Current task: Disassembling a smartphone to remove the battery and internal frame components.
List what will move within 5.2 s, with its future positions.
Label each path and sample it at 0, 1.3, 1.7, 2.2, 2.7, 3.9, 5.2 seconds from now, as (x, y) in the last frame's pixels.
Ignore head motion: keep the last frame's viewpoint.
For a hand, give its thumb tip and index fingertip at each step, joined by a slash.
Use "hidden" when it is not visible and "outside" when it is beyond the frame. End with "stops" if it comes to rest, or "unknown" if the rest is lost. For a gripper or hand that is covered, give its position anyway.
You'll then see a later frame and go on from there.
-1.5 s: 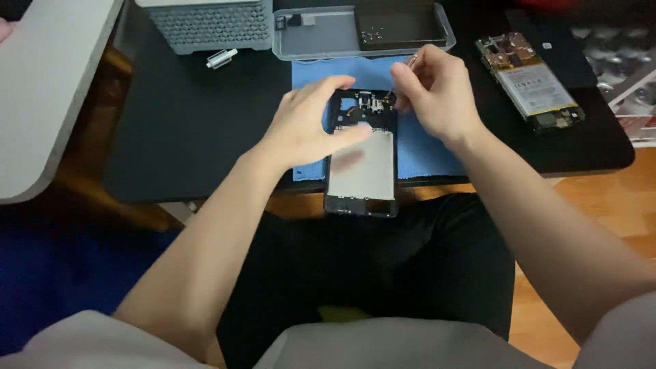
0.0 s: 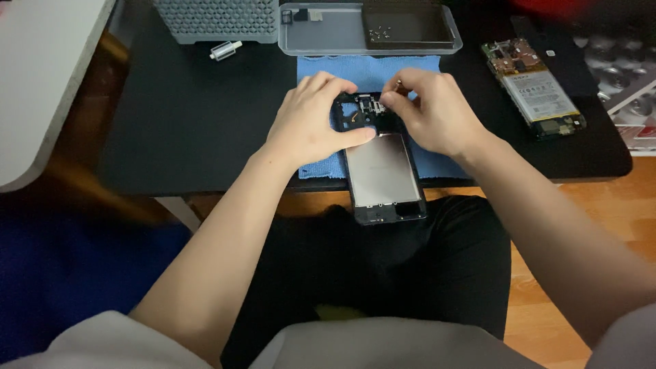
black phone frame with silver plate: (379, 159) (378, 161) (377, 160) (378, 160) (379, 161) (387, 159) (398, 162)
small metal screwdriver: (396, 88) hidden hidden hidden (389, 90) (427, 98) (428, 101)
left hand: (371, 132)/(355, 92) (370, 134)/(353, 92) (369, 134)/(353, 93) (370, 134)/(354, 92) (370, 114)/(370, 103) (380, 105)/(379, 119) (372, 109)/(371, 100)
right hand: (386, 93)/(385, 102) (378, 100)/(382, 102) (375, 100)/(399, 98) (377, 96)/(389, 101) (391, 96)/(380, 84) (426, 89)/(422, 88) (420, 97)/(416, 93)

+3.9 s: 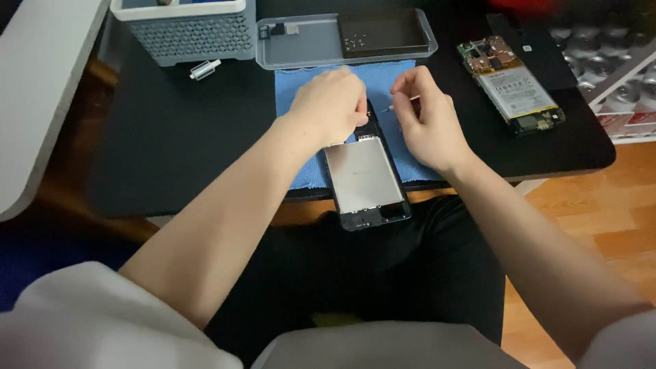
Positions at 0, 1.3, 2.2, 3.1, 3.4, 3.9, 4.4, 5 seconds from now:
small metal screwdriver: (400, 104) (403, 105) (403, 105) (406, 102) (404, 103) (425, 83) (384, 92) (384, 89)
left hand: (358, 112)/(358, 126) (351, 116)/(349, 108) (364, 113)/(355, 112) (413, 35)/(417, 35) (420, 36)/(421, 33) (363, 63)/(370, 64) (326, 116)/(331, 106) (332, 118)/(332, 104)
right hand: (398, 94)/(394, 93) (394, 103)/(390, 98) (394, 102)/(389, 98) (400, 97)/(397, 97) (398, 97)/(396, 97) (409, 84)/(404, 91) (371, 88)/(384, 104) (370, 79)/(388, 101)

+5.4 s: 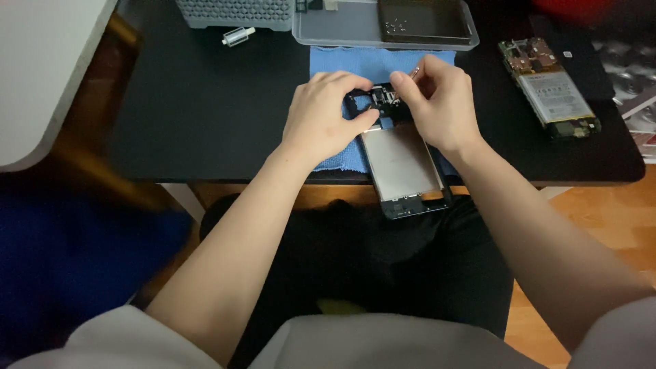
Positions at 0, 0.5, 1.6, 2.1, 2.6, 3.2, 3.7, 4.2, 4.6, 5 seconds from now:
right hand: (394, 73)/(411, 95) (389, 80)/(410, 96) (395, 80)/(406, 85) (399, 94)/(394, 93) (401, 94)/(394, 95) (402, 96)/(397, 95) (400, 94)/(392, 95) stops

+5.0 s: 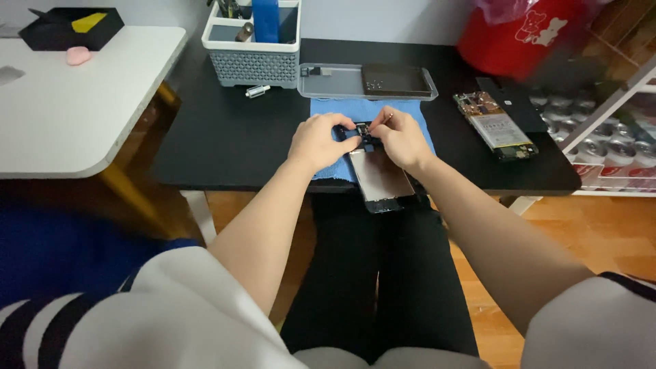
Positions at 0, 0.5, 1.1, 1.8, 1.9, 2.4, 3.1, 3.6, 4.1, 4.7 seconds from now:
small metal screwdriver: (386, 120) (388, 119) (383, 111) (391, 115) (391, 114) (397, 116) stops
left hand: (356, 141)/(351, 130) (358, 141)/(352, 130) (359, 141)/(349, 130) (359, 141)/(352, 130) (357, 141)/(352, 131) (357, 137)/(354, 130) (373, 134)/(371, 136) (364, 137)/(369, 125) (388, 103)/(391, 96) (418, 78)/(425, 77)
right hand: (375, 131)/(370, 132) (372, 130)/(371, 138) (367, 114)/(380, 123) (379, 122)/(382, 124) (378, 122)/(382, 124) (381, 120)/(386, 125) (386, 119)/(390, 123) (387, 119)/(391, 124) (391, 123)/(394, 123) (393, 117)/(399, 126)

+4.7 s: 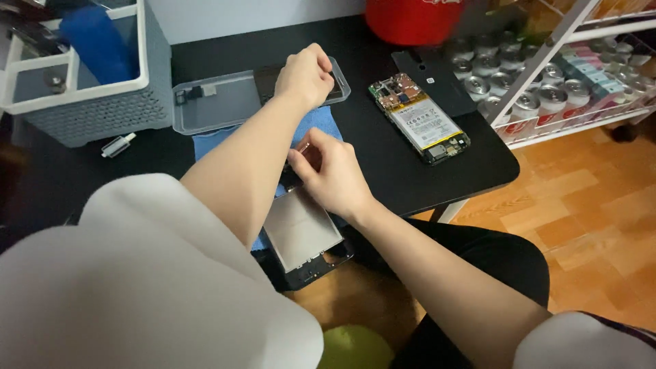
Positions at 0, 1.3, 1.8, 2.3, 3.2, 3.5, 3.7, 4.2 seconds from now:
small metal screwdriver: (302, 150) (292, 133) (297, 134) (296, 144) (299, 139) (300, 137) stops
left hand: (321, 75)/(328, 72) (232, 165)/(243, 160) (243, 169)/(241, 158) (285, 170)/(285, 165) (286, 174)/(282, 170) (287, 173)/(282, 165) (287, 173)/(280, 165) (288, 175)/(278, 162)
right hand: (291, 152)/(302, 160) (278, 128)/(294, 142) (289, 129)/(298, 139) (285, 142)/(298, 153) (289, 133)/(301, 147) (289, 132)/(302, 145) stops

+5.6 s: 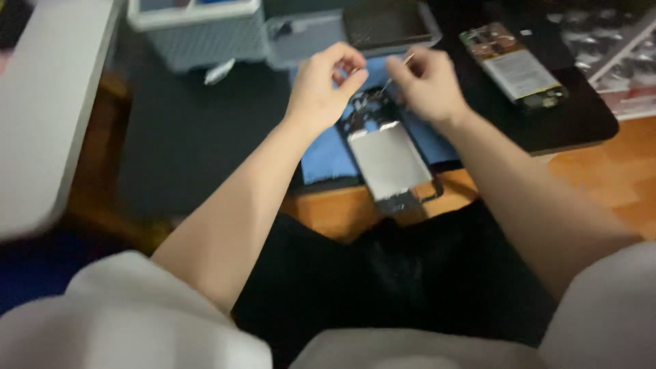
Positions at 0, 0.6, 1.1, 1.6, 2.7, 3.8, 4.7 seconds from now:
small metal screwdriver: (399, 71) (395, 74) (399, 77) (411, 63) (399, 71) (361, 76) (350, 78)
small silver metal bracket: (354, 72) (308, 32) (303, 30) (300, 28) (308, 29) stops
left hand: (362, 75)/(364, 70) (309, 36)/(309, 24) (312, 21)/(312, 22) (298, 20)/(299, 22) (324, 88)/(334, 83) (323, 102)/(337, 97) (326, 104)/(337, 101)
right hand: (388, 62)/(401, 83) (383, 65)/(397, 87) (389, 66)/(398, 86) (399, 60)/(409, 81) (387, 67)/(397, 75) (345, 77)/(364, 86) (346, 80)/(358, 92)

